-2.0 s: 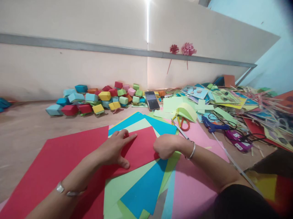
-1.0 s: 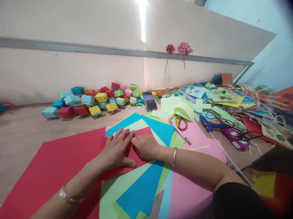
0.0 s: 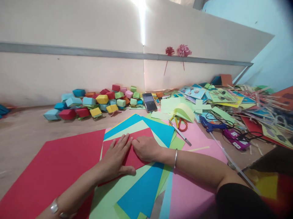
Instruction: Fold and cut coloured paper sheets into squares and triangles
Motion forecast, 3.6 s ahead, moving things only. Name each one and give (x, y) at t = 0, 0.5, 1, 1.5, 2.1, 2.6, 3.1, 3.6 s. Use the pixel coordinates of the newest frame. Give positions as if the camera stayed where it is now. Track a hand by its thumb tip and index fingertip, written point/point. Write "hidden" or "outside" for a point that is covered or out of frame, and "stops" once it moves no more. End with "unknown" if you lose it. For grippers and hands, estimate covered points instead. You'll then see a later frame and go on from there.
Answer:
small red paper sheet: (130, 153) (131, 153) (134, 149) (130, 138) (130, 139) (129, 144) (135, 148) (132, 151)
left hand: (136, 169)/(134, 137) (136, 170)/(134, 138) (133, 146)/(129, 133) (102, 129)/(103, 128) (104, 131)/(103, 128) (105, 133)/(106, 133) (142, 146)/(143, 134) (135, 168)/(144, 158)
right hand: (133, 148)/(134, 145) (151, 134)/(151, 134) (145, 132)/(145, 129) (147, 120)/(148, 121) (146, 121)/(148, 122) (146, 123)/(147, 125) (146, 126)/(146, 127) (145, 128)/(145, 128)

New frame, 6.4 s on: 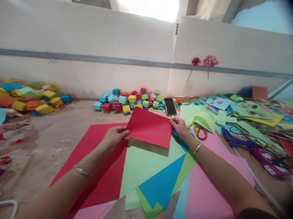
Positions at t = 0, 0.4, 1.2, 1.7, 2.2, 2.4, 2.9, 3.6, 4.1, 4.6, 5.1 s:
small red paper sheet: (149, 127) (147, 125) (146, 129) (148, 132) (147, 133) (146, 133) (144, 139) (147, 139) (148, 147) stops
left hand: (134, 131)/(131, 129) (132, 130)/(130, 128) (131, 131)/(129, 129) (135, 134)/(134, 126) (140, 138)/(138, 142) (140, 136)/(138, 140) (147, 140)/(140, 139) (148, 136)/(144, 140) (149, 139)/(146, 142) (150, 138)/(149, 142) (150, 135)/(150, 138)
right hand: (170, 119)/(169, 120) (164, 129)/(160, 130) (161, 131)/(163, 135) (161, 143)/(161, 144) (164, 140)/(165, 138) (164, 134)/(167, 135) (165, 137)/(167, 139) (170, 140)/(170, 143) (171, 142)/(172, 146) (176, 142)/(174, 147) (176, 142)/(174, 147)

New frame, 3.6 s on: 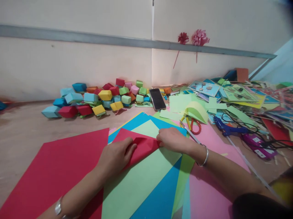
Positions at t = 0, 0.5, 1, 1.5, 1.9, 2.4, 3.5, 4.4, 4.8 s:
small red paper sheet: (133, 148) (135, 160) (134, 162) stops
left hand: (133, 145)/(129, 150) (134, 148)/(132, 152) (137, 146)/(136, 151) (136, 142)/(137, 146) (135, 143)/(136, 147) (134, 144)/(134, 148) (137, 145)/(143, 149) (141, 164)/(148, 148) (140, 165)/(147, 147)
right hand: (162, 143)/(163, 145) (164, 146)/(165, 149) (169, 145)/(167, 150) (170, 145)/(167, 150) (169, 144)/(166, 150) (169, 144)/(165, 150) (167, 145)/(165, 146) (166, 144)/(164, 146) (157, 169)/(154, 161)

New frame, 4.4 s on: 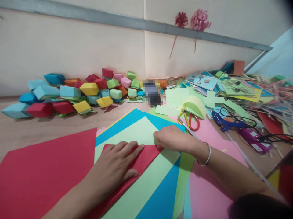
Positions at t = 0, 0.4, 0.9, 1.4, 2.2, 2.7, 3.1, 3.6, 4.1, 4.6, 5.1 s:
small red paper sheet: (128, 165) (127, 166) (128, 167) (126, 168) (125, 174) (124, 175) (123, 177) (123, 177) (124, 176) (117, 178) (121, 162)
left hand: (136, 167)/(143, 148) (135, 168)/(142, 148) (136, 168)/(143, 147) (137, 167)/(143, 147) (127, 172)/(143, 153) (125, 170)/(142, 154) (124, 170)/(142, 156) (124, 170)/(141, 157) (125, 175)/(141, 157) (127, 168)/(141, 145) (105, 126)/(112, 129)
right hand: (163, 143)/(161, 146) (154, 172)/(150, 163) (177, 155)/(171, 148) (169, 154)/(164, 149) (148, 176)/(145, 174) (124, 207)/(118, 204) (119, 208)/(110, 208) (113, 218)/outside (164, 162)/(153, 159) (151, 158)/(150, 147) (152, 152)/(146, 142)

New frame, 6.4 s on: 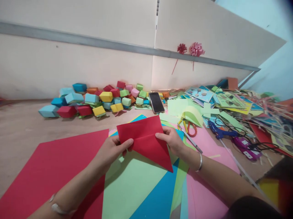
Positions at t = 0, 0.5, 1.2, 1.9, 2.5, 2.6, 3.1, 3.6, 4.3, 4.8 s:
small red paper sheet: (146, 139) (149, 145) (144, 128) (145, 136) (146, 136) (145, 136) (145, 138) (144, 139) (147, 144) (151, 152)
grey craft knife: (192, 141) (192, 141) (192, 141) (192, 141) (192, 141) (192, 141) (192, 141) (192, 141) (184, 132) (179, 138)
left hand: (137, 140)/(131, 148) (132, 139)/(130, 137) (128, 136)/(128, 135) (131, 145)/(129, 135) (134, 152)/(136, 156) (132, 153)/(133, 158) (120, 162)/(126, 168) (123, 158)/(117, 171) (134, 153)/(136, 154) (137, 156)/(138, 158)
right hand: (154, 135)/(154, 134) (156, 135)/(154, 132) (157, 137)/(152, 133) (156, 141)/(155, 123) (145, 150)/(145, 152) (145, 153)/(147, 156) (163, 151)/(163, 157) (162, 151)/(162, 156) (189, 138)/(188, 137) (188, 140)/(183, 140)

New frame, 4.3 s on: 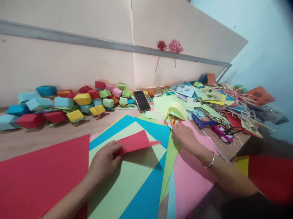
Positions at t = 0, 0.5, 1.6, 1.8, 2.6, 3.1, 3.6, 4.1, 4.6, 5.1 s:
small red paper sheet: (134, 144) (139, 151) (141, 137) (136, 137) (136, 139) (135, 139) (138, 140) stops
grey craft knife: (170, 127) (165, 133) (159, 144) (157, 143) (157, 147) (153, 149) (157, 145) (154, 147) (148, 154) (137, 162)
left hand: (120, 154)/(123, 155) (124, 157)/(125, 159) (143, 141)/(148, 143) (143, 143)/(149, 140) (143, 147)/(149, 138) (143, 147)/(148, 138) (143, 149)/(147, 142) (140, 153)/(148, 141) stops
right hand: (175, 131)/(174, 131) (174, 134)/(169, 135) (158, 142)/(154, 141) (159, 144)/(153, 144) (158, 148)/(160, 150) (155, 152)/(153, 154) (161, 144)/(155, 148) (157, 149)/(154, 152) (149, 157)/(148, 157) (138, 167)/(137, 166)

